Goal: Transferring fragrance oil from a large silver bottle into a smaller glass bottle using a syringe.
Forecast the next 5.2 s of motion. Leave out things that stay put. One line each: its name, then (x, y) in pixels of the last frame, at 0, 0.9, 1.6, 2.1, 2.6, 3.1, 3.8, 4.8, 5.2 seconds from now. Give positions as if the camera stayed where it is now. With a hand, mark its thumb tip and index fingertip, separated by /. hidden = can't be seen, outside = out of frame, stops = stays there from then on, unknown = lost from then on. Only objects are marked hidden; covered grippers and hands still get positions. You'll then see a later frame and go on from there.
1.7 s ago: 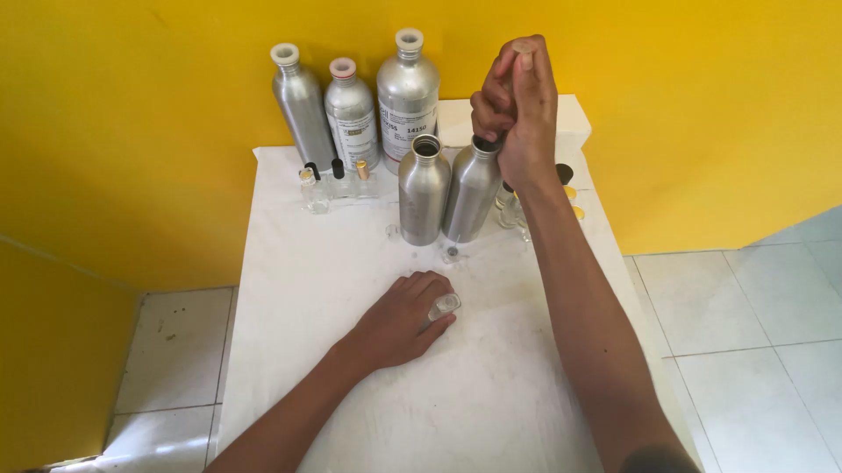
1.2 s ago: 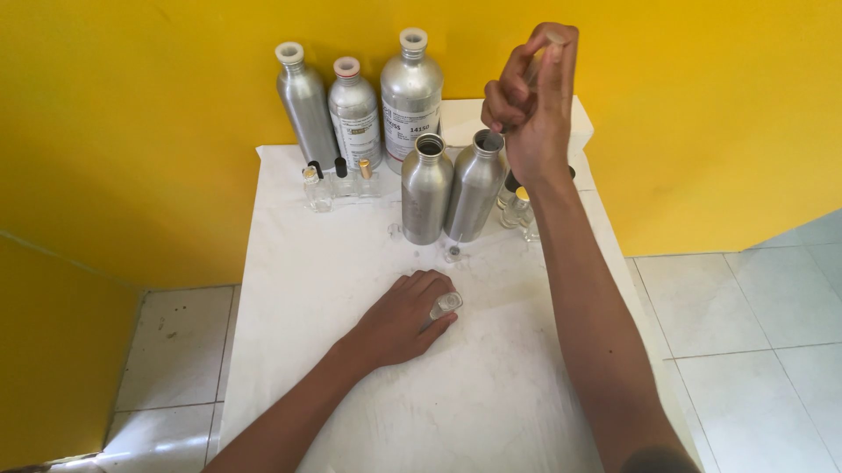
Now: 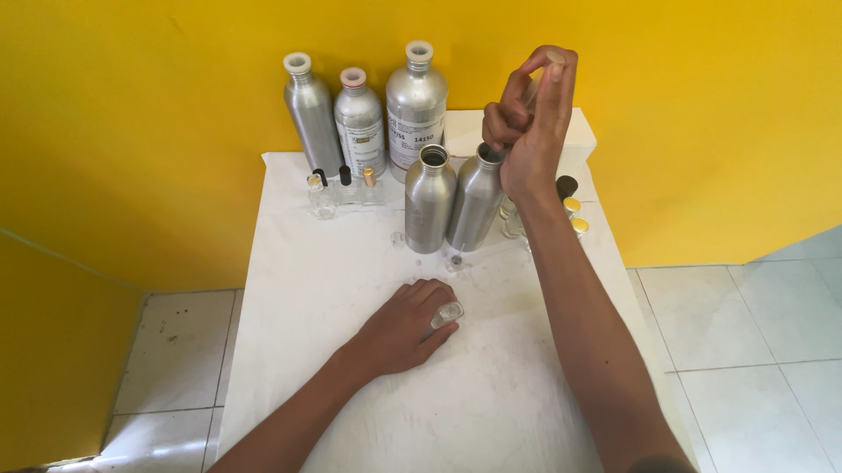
clear plastic syringe: (529, 100) (534, 94) (552, 91) (610, 101) (475, 203) (472, 215) (481, 236) (492, 236) (489, 238)
small clear glass bottle: (445, 317) (445, 318) (444, 319) (415, 300) (425, 307) (427, 308) (432, 309) stops
left hand: (451, 326)/(452, 307) (451, 329)/(452, 309) (450, 328)/(453, 309) (431, 314)/(437, 297) (438, 320)/(443, 301) (440, 321)/(441, 299) (428, 299)/(456, 302) (429, 294)/(459, 306) (428, 296)/(455, 310)
right hand: (564, 70)/(530, 74) (568, 67)/(535, 59) (591, 72)/(551, 57) (607, 104)/(607, 36) (503, 181)/(453, 225) (501, 189)/(463, 247) (534, 181)/(496, 252) (529, 190)/(511, 241) (514, 196)/(505, 244)

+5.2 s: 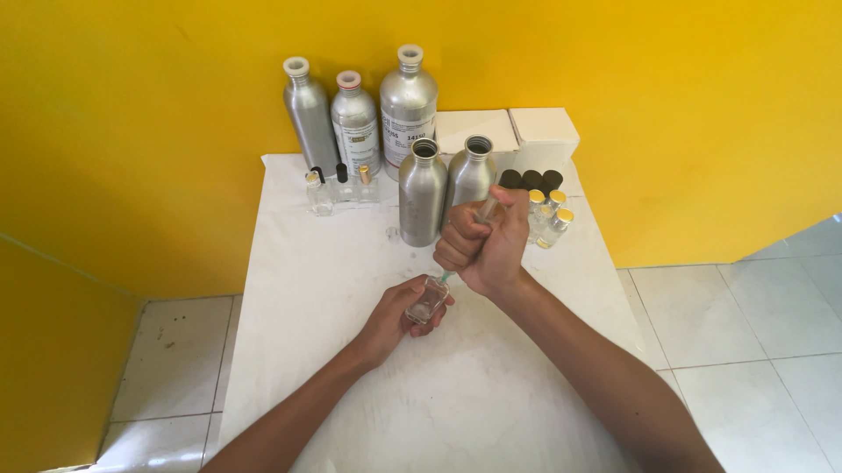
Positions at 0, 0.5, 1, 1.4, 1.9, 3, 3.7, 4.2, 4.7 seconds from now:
clear plastic syringe: (478, 226) (436, 232) (469, 182) (526, 87) (500, 114) (498, 121) (499, 122) (495, 117) (494, 117)
small clear glass bottle: (428, 301) (429, 303) (432, 303) (439, 305) (443, 306) stops
left hand: (422, 285)/(448, 299) (421, 285)/(451, 299) (425, 288)/(447, 300) (436, 293)/(454, 306) (442, 297)/(454, 311) (442, 296)/(457, 313) (444, 301)/(455, 318) stops
right hand: (499, 187)/(492, 232) (441, 187)/(415, 218) (480, 148)/(454, 126) (541, 55)/(534, 14) (515, 87)/(487, 82) (520, 91)/(491, 100) (520, 91)/(492, 97) (515, 85)/(490, 96) (512, 84)/(485, 91)

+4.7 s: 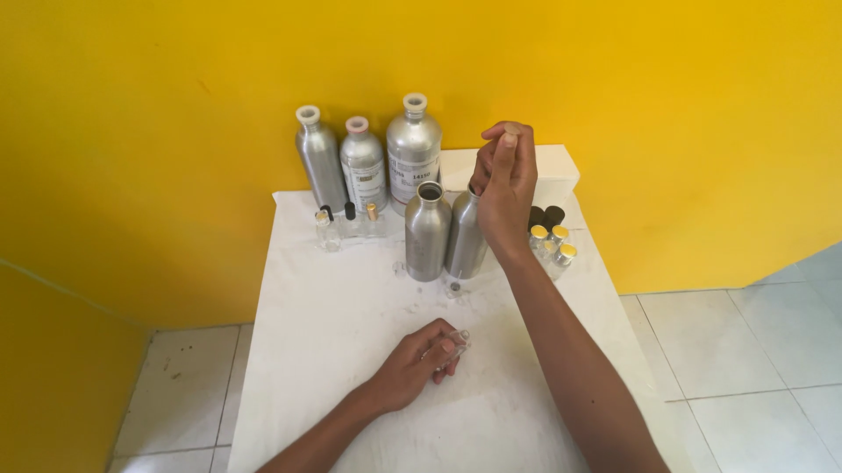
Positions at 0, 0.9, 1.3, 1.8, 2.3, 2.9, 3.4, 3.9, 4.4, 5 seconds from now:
clear plastic syringe: (495, 164) (515, 146) (611, 155) (514, 256) (479, 283) (478, 283) (483, 295) (483, 294) (483, 297) (475, 302)
small clear glass bottle: (453, 347) (451, 341) (445, 347) (436, 349) (429, 346) (433, 350) (436, 351) (432, 350) (433, 354) (438, 361)
left hand: (452, 340)/(461, 352) (450, 337)/(460, 344) (444, 331)/(458, 343) (435, 330)/(451, 342) (428, 329)/(443, 339) (430, 337)/(448, 343) (433, 337)/(446, 344) (425, 342)/(445, 341) (426, 350)/(444, 338) (440, 342)/(450, 362)
right hand: (512, 135)/(486, 140) (546, 111)/(515, 111) (682, 146)/(632, 106) (570, 203)/(531, 261) (519, 233)/(482, 291) (506, 242)/(493, 297) (509, 259)/(497, 305) (507, 261)/(499, 300) (501, 263)/(497, 301) (490, 272)/(487, 306)

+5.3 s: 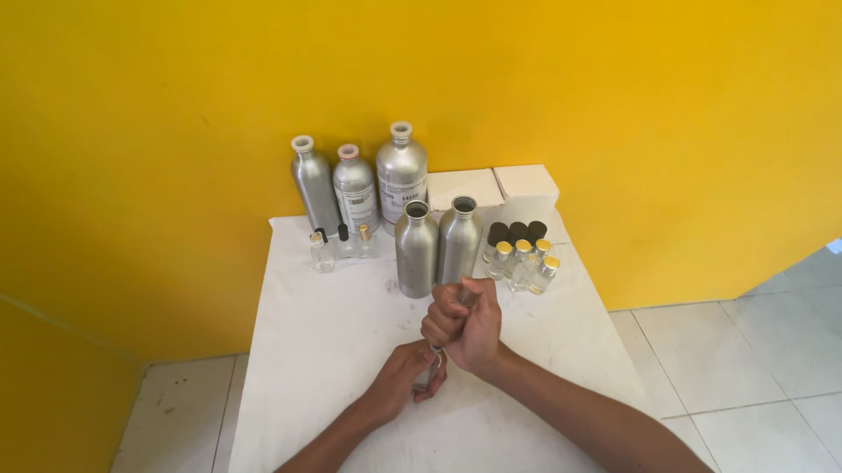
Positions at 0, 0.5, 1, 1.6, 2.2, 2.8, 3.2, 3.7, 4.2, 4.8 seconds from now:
clear plastic syringe: (459, 310) (448, 305) (447, 310) (446, 309) (450, 303) (460, 312) (464, 315) (449, 314) (442, 302) (489, 236)
small clear glass bottle: (428, 368) (427, 365) (432, 383) (436, 386) (435, 383) (434, 383) (434, 381) (433, 380) (430, 372) (428, 323)
left hand: (433, 349)/(438, 374) (428, 343)/(438, 368) (434, 359)/(448, 379) (440, 364)/(450, 386) (440, 358)/(452, 383) (445, 366)/(444, 387) (444, 366)/(443, 386) (430, 351)/(446, 382) (410, 329)/(448, 373) (406, 279)/(455, 322)
right hand: (467, 279)/(469, 313) (464, 276)/(452, 310) (455, 287)/(434, 298) (449, 279)/(431, 290) (455, 274)/(438, 289) (474, 272)/(470, 316) (475, 283)/(474, 318) (459, 290)/(441, 305) (451, 284)/(434, 285) (527, 201)/(501, 198)

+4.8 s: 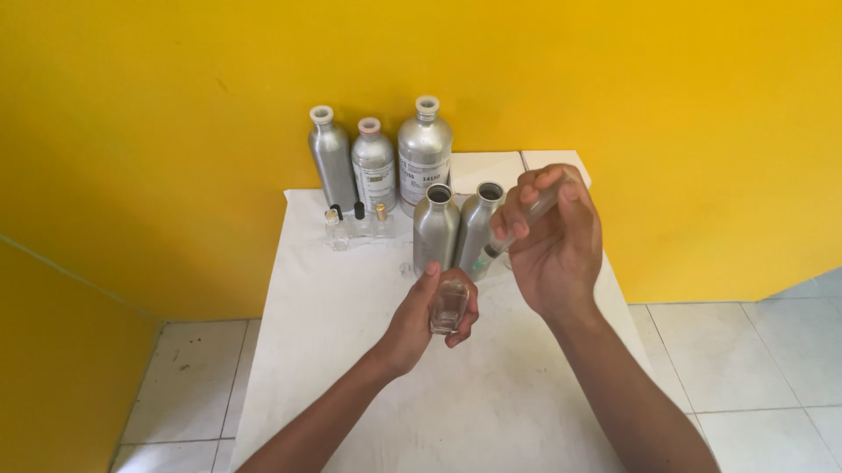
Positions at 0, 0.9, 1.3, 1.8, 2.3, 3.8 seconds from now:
clear plastic syringe: (525, 219) (542, 139) (514, 155) (508, 170) (506, 171) (520, 168)
small clear glass bottle: (449, 306) (451, 326) (454, 325) (459, 328) stops
left hand: (429, 259)/(476, 307) (450, 292)/(467, 327) (452, 293)/(469, 327) (455, 296)/(475, 332) (456, 295)/(474, 334) (466, 303)/(474, 337)
right hand: (572, 184)/(543, 179) (573, 104)/(547, 77) (525, 129)/(504, 110) (525, 137)/(492, 130) (522, 139)/(489, 126) (534, 146)/(522, 145)

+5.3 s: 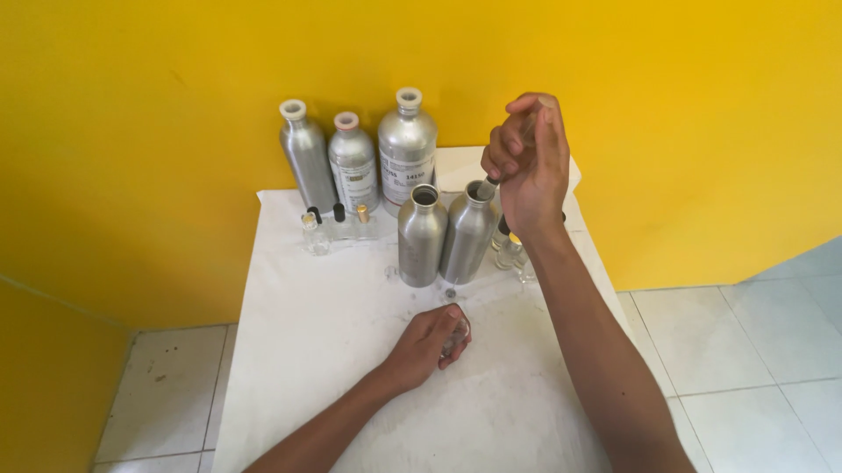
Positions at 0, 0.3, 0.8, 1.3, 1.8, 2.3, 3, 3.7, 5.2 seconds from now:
clear plastic syringe: (517, 146) (519, 143) (573, 174) (511, 244) (494, 243) (494, 253) (475, 278) (494, 272) (486, 244)
left hand: (456, 309)/(465, 340) (456, 308)/(467, 342) (446, 317)/(458, 341) (437, 301)/(461, 338) (436, 300)/(458, 334) (438, 307)/(457, 341) (445, 309)/(459, 327) (445, 304)/(469, 349) (427, 301)/(480, 308)
right hand: (549, 110)/(516, 111) (553, 111)/(525, 103) (577, 161)/(579, 107) (583, 197)/(515, 240) (560, 199)/(494, 245) (552, 212)/(490, 256) (519, 229)/(489, 298) (521, 229)/(509, 274) (500, 226)/(476, 225)

